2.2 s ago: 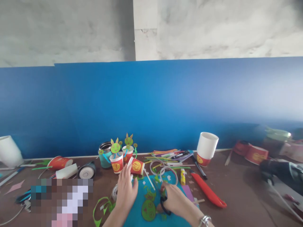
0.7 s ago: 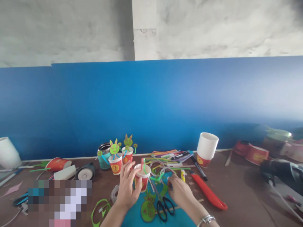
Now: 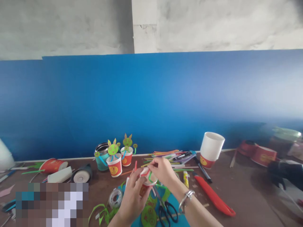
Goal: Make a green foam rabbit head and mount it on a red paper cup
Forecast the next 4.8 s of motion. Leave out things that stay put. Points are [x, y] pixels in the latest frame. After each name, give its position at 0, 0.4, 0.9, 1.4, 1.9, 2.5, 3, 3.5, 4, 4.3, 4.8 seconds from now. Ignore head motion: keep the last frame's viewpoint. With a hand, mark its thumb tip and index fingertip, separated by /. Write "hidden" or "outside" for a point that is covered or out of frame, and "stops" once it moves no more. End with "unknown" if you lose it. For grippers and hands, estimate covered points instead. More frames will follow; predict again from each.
red paper cup with pink and green straws: [147, 180] [146, 180] [139, 178] [138, 175] [140, 175] [142, 179] stops
thin white tape roll: [171, 181] [171, 181] [171, 181] [169, 177] [159, 165] [152, 185] [153, 174] [153, 172] stops
left hand: [148, 187]/[149, 181] [148, 186]/[149, 182] [141, 177]/[140, 171] [140, 177]/[137, 163] [139, 178]/[137, 164] [149, 177]/[159, 167] [143, 170]/[146, 157] [145, 168]/[146, 160] [145, 168]/[147, 160] [145, 169]/[149, 163] [146, 168]/[148, 164]
right hand: [150, 165]/[150, 170] [148, 167]/[148, 170] [163, 166]/[162, 169] [167, 174]/[166, 175] [161, 168]/[158, 168] [153, 179]/[153, 181] [151, 180]/[149, 184] [155, 178]/[152, 181] [155, 177]/[156, 184] [157, 178]/[157, 185] [158, 177]/[155, 181]

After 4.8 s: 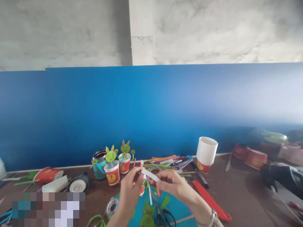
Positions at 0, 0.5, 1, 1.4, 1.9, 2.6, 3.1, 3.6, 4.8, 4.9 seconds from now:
red paper cup with pink and green straws: [141, 183] [141, 183] [141, 183] [141, 183] [141, 183] [141, 183] [140, 183] [155, 197] stops
thin white tape roll: [151, 176] [153, 167] [154, 168] [154, 169] [158, 164] [168, 184] [175, 201] stops
left hand: [143, 174]/[146, 170] [148, 184]/[155, 170] [149, 180]/[150, 168] [149, 179]/[152, 178] [136, 170]/[137, 169] [147, 173]/[149, 174] [138, 167]/[138, 152] [150, 179]/[151, 160] [151, 178]/[148, 157] [151, 178]/[148, 157]
right hand: [155, 182]/[152, 187] [152, 176]/[152, 184] [154, 177]/[148, 179] [154, 176]/[147, 181] [161, 167]/[154, 165] [153, 176]/[152, 180] [159, 169]/[159, 174] [154, 175]/[155, 179] [156, 176]/[157, 174] [154, 176]/[156, 171]

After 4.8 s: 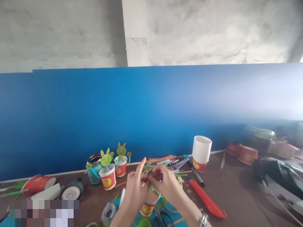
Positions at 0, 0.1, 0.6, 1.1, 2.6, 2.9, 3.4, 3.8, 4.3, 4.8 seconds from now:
red paper cup with pink and green straws: [149, 201] [149, 201] [150, 205] [149, 200] [146, 195] stops
left hand: [147, 181]/[144, 159] [147, 181]/[144, 159] [149, 182]/[145, 160] [144, 170]/[133, 155] [149, 175]/[148, 179] [147, 177]/[149, 181] [148, 178]/[151, 183] [148, 176]/[149, 180] stops
right hand: [152, 178]/[153, 176] [150, 179]/[152, 173] [151, 178]/[151, 180] [155, 171]/[158, 177] [153, 173]/[152, 179] [152, 174]/[152, 180] [153, 175]/[152, 182] [152, 173]/[153, 181] [153, 175]/[152, 182] [156, 176]/[155, 180]

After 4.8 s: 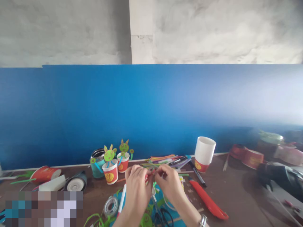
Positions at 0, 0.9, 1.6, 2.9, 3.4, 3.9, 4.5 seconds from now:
red paper cup with pink and green straws: [150, 192] [133, 184] [149, 206] [151, 202] [160, 209] [158, 207] [151, 182]
round green foam face: [146, 221] [145, 214] [156, 169] [152, 166] [156, 175] [153, 174] [136, 159]
left hand: [150, 173]/[151, 177] [137, 161]/[137, 161] [156, 178]/[157, 174] [153, 171]/[154, 172] [161, 180]/[163, 178] [158, 179]/[161, 175] [141, 161]/[142, 160]
right hand: [158, 173]/[157, 178] [152, 218]/[145, 211] [159, 166]/[155, 164] unknown

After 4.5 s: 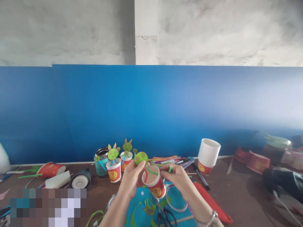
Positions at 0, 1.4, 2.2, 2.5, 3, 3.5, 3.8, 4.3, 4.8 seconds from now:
red paper cup with pink and green straws: [154, 182] [158, 192] [158, 188] [157, 187] [161, 171] [160, 176] [161, 180] [160, 177] [159, 176]
round green foam face: [141, 159] [146, 160] [144, 159] [144, 159] [164, 144] [170, 161] [171, 166] [169, 168] [168, 171]
left hand: [146, 161]/[146, 160] [150, 163]/[152, 160] [149, 163]/[150, 161] [150, 164]/[150, 161] [150, 181]/[149, 152] [162, 191]/[160, 165] [165, 195]/[164, 170] [164, 193]/[161, 168] [164, 191]/[160, 168]
right hand: [159, 172]/[159, 170] [155, 187]/[149, 172] [155, 188]/[149, 170] [157, 192]/[150, 169] [161, 173]/[157, 157] [173, 170]/[166, 154] [164, 173]/[163, 157] [164, 171]/[158, 165] [162, 173]/[156, 167]

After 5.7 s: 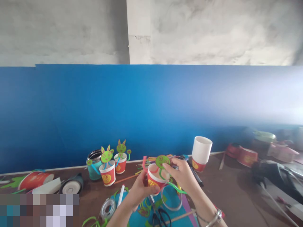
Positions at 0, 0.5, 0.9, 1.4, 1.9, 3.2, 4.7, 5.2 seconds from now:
red paper cup with pink and green straws: [157, 179] [146, 168] [151, 173] [153, 175] [150, 182] [149, 193] [150, 200] [150, 208]
round green foam face: [163, 162] [141, 146] [152, 149] [154, 152] [150, 158] [145, 164] [149, 169] [150, 168]
left hand: [160, 189]/[158, 168] [147, 168]/[145, 158] [151, 175]/[152, 160] [155, 180]/[153, 162] unknown
right hand: [164, 164]/[165, 170] [165, 160]/[167, 152] [161, 163]/[161, 168] [165, 156]/[159, 160] [158, 163]/[154, 169] [152, 167]/[149, 175] [150, 172]/[154, 180] [151, 170]/[151, 175]

